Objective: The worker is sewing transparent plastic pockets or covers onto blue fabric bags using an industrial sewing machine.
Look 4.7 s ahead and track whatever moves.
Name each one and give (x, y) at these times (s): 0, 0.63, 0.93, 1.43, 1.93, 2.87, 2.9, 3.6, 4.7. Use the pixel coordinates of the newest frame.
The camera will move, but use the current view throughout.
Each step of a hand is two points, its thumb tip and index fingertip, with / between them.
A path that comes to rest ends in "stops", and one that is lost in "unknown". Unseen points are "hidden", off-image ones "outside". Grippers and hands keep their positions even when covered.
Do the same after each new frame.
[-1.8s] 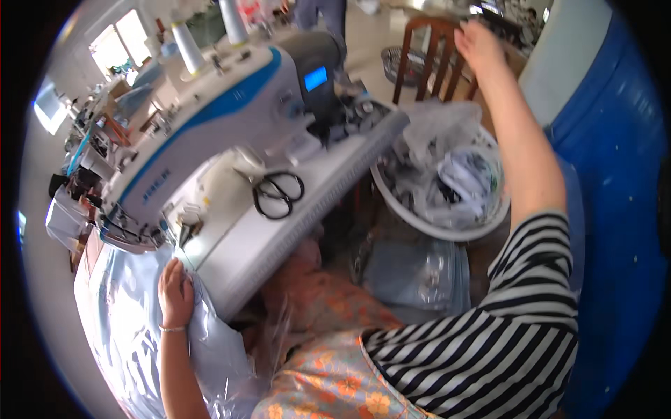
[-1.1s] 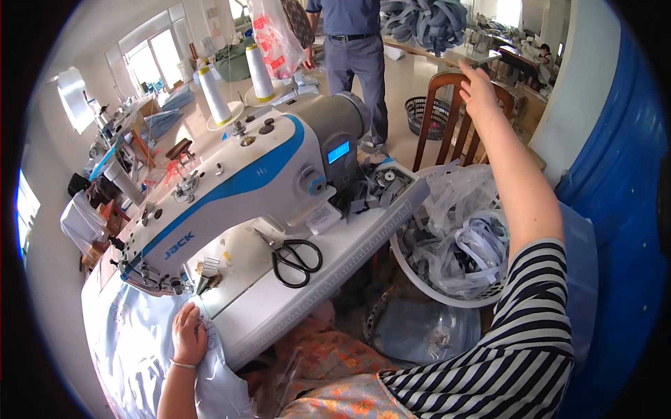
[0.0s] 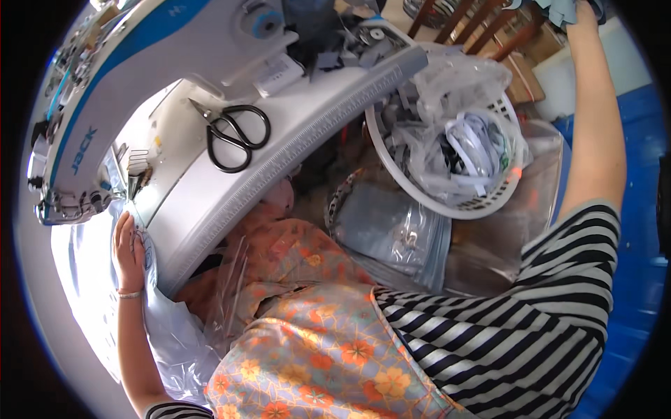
bundle of grey fabric straps: (561, 10) (574, 143) (437, 141) (322, 44) (454, 39) (444, 61) (444, 61) hidden hidden
translucent plastic bag: (456, 86) (456, 86) (456, 86) (458, 81) (507, 103) (479, 93) (477, 88) (482, 81) (471, 73)
light blue fabric piece with clear plastic cover: (115, 293) (110, 269) stops
left hand: (131, 238)/(131, 217) (234, 285)/(225, 247) (415, 217)/(430, 158) (234, 90)/(247, 42) (467, 19)/(463, 1) (297, 183)/(307, 133) (274, 194)/(287, 138) (122, 321)/(118, 306) (132, 335)/(134, 325)

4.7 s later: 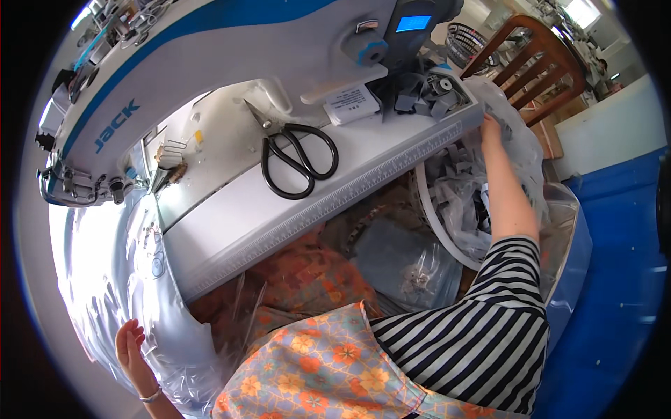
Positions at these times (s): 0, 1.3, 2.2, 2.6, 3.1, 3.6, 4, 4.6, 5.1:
translucent plastic bag: (508, 131) (493, 153) stops
light blue fabric piece with clear plastic cover: (121, 288) (130, 317) (121, 309) (112, 288) (118, 291) (124, 294) (122, 289) (120, 298) (119, 294)
single grey fabric strap: hidden hidden hidden hidden hidden hidden hidden (490, 125) (171, 215)
left hand: (125, 331)/(128, 320) (137, 310)/(121, 292) (179, 243)/(171, 222) (173, 227)/(168, 213) (190, 286)/(172, 252) (169, 268)/(172, 262) (167, 268)/(170, 262) (163, 268)/(167, 262) (153, 253)/(158, 250)
right hand: (470, 120)/(468, 117) (220, 290)/(195, 288) (213, 289)/(194, 290) (201, 273)/(186, 273) (357, 203)/(352, 194) (437, 154)/(436, 125) (464, 163)/(464, 154) (501, 124)/(493, 112) (175, 290)/(169, 286)

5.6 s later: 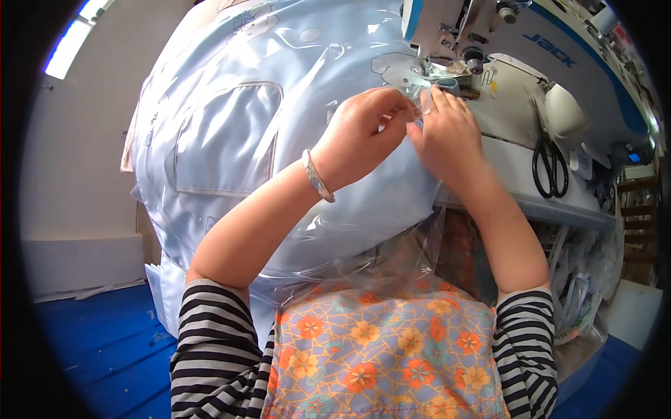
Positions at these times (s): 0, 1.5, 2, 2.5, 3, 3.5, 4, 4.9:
light blue fabric piece with clear plastic cover: (283, 147) (302, 134) (302, 132) (305, 114) (308, 132) (307, 112) (309, 140) (307, 135)
single grey fabric strap: (421, 102) (332, 88) (332, 82) (338, 58) (348, 33) stops
left hand: (401, 118)/(403, 116) (414, 103)/(422, 88) (413, 120)/(423, 94) (409, 107)/(422, 93) (302, 100)/(294, 68) (314, 55)/(319, 31) (326, 56)/(328, 36) (389, 195)/(402, 173)
right hand: (413, 124)/(419, 93) (408, 134)/(410, 103) (438, 199)/(422, 173) (441, 159)/(427, 144) (446, 114)/(434, 110) (330, 124)/(320, 110) (376, 260)/(368, 254) (385, 258)/(374, 248)

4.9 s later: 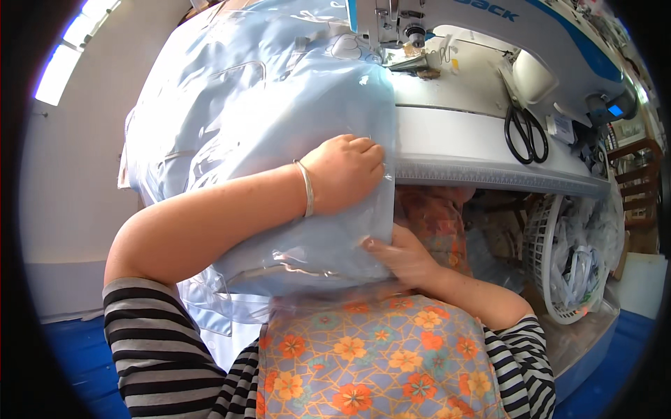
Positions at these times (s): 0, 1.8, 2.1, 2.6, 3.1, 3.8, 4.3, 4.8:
light blue fabric piece with clear plastic cover: (278, 131) (280, 115) (277, 99) (274, 112) (265, 121) (271, 116) (275, 124) (277, 127)
left hand: (361, 179)/(372, 158) (360, 185)/(383, 164) (364, 150)/(385, 126) (383, 157)/(387, 119) (376, 144)/(384, 108) (368, 133)/(382, 102) (377, 150)/(387, 108) (373, 110)/(387, 82)
right hand: (363, 242)/(353, 235) (360, 203)/(351, 194) (378, 167)/(366, 165) (364, 238)/(351, 244) (344, 211)/(334, 205) (354, 202)/(345, 193) (351, 237)/(340, 230) (364, 193)/(348, 184)

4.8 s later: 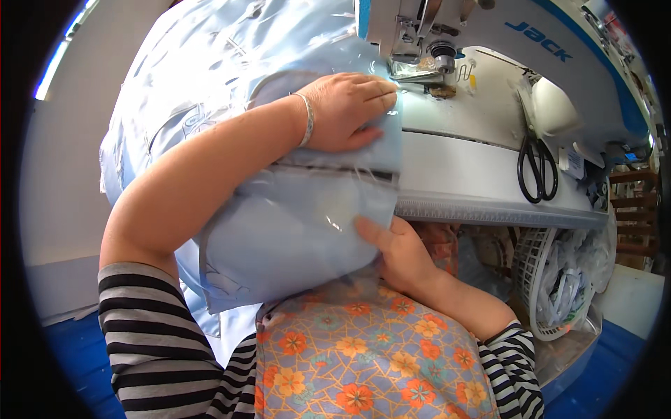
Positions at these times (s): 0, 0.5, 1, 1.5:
light blue fabric piece with clear plastic cover: (262, 147) (273, 155) (272, 159) (276, 153)
right hand: (360, 229)/(342, 214) (369, 235)/(352, 211) (359, 237)/(346, 212) (384, 227)/(378, 195)

